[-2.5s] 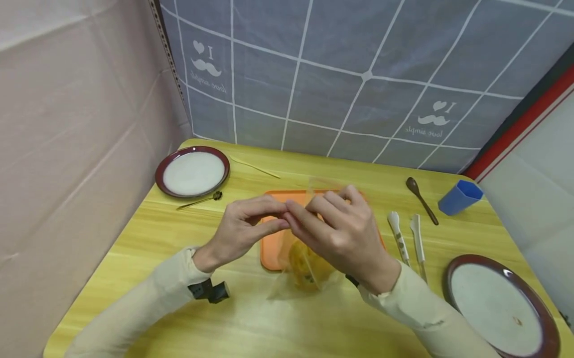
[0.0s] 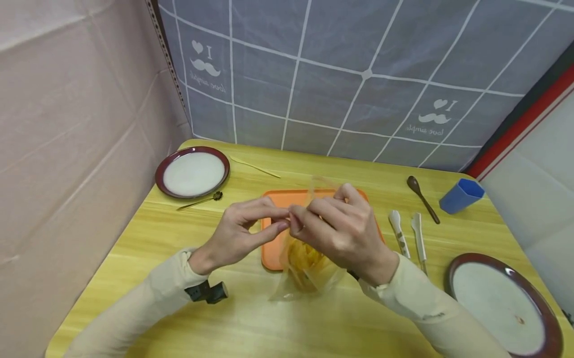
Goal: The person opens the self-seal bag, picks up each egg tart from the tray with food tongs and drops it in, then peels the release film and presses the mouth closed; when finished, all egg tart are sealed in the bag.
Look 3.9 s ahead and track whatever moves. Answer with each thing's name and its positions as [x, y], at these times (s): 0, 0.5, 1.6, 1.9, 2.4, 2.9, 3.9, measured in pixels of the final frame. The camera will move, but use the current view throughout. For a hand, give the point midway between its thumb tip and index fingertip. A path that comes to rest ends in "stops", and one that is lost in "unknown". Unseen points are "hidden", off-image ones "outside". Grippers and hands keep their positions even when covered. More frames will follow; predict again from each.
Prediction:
clear self-seal bag of egg tarts: [308, 259] [308, 259] [315, 245] [315, 245] [313, 246] [302, 247] [301, 247]
thin clear release film strip: hidden hidden [390, 189] [415, 192] [462, 199] hidden hidden
left hand: [288, 225] [288, 223] [264, 212] [261, 211] [258, 211] stops
right hand: [295, 210] [297, 208] [436, 173] [473, 176] [546, 188] [550, 207] [460, 195]

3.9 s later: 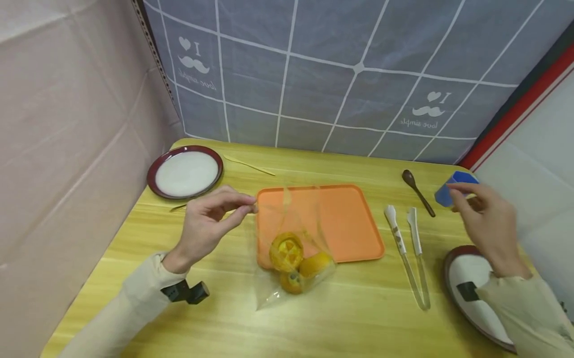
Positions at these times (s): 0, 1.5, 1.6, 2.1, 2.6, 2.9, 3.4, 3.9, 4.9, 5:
clear self-seal bag of egg tarts: [292, 249] [310, 247] [311, 248] [310, 248] [312, 248] [313, 248] [310, 253] stops
left hand: [249, 209] [243, 204] [245, 205] [245, 212] [249, 215] [253, 217] [265, 222] [266, 226] [258, 228] [258, 227]
right hand: [453, 191] [384, 224] [389, 226] [387, 230] [390, 234] [385, 236] [311, 229] [272, 230] [363, 247] [368, 247]

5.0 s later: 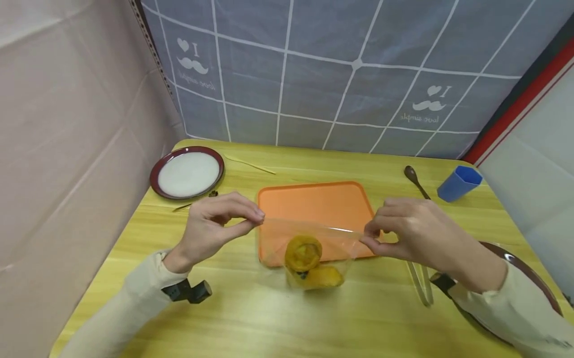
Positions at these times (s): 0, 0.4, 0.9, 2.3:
clear self-seal bag of egg tarts: [309, 253] [311, 253] [312, 254] [207, 225]
left hand: [256, 224] [251, 224] [253, 225] [164, 174]
right hand: [367, 243] [375, 246] [381, 246] [253, 187]

